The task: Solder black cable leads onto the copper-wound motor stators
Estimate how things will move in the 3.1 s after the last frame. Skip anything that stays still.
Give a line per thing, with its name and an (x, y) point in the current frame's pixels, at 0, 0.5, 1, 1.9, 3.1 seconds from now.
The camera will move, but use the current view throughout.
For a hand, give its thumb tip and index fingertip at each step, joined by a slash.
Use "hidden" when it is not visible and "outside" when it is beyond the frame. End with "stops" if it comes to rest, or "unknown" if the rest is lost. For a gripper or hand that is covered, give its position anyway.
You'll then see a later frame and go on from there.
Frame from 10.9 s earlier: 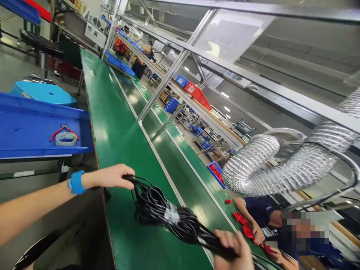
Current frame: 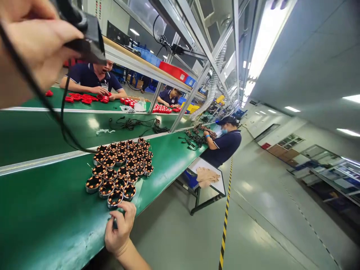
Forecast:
black soldering iron stand with sponge: hidden hidden (24, 183) (52, 170) (37, 167)
corded soldering iron: hidden hidden (20, 193) (77, 174) (58, 159)
right hand: (116, 219)/(111, 214) (117, 214)/(111, 212) (117, 213)/(111, 211) (118, 212)/(112, 210) (80, 156)/(78, 157)

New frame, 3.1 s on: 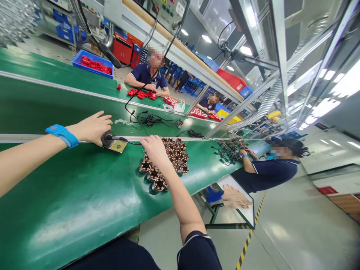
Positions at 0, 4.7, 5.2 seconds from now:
black soldering iron stand with sponge: (114, 143) (123, 144) (123, 144)
fume extractor hood with silver flexible duct: (14, 19) (17, 110) (20, 116)
left hand: (103, 141)/(106, 131) (46, 115)/(36, 120) unknown
right hand: (144, 143)/(141, 144) (99, 181)/(96, 180) (95, 182)/(95, 181)

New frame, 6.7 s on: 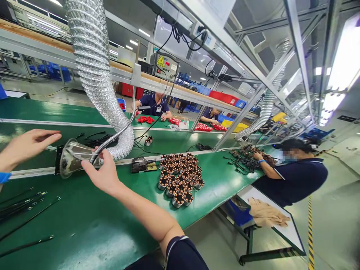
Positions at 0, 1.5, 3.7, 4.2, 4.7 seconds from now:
fume extractor hood with silver flexible duct: (76, 157) (81, 203) (95, 155) (94, 156) (96, 156)
right hand: (84, 163)/(93, 151) (130, 151)/(123, 161) (97, 169)/(100, 156) (94, 169)/(96, 155) (92, 169)/(97, 155)

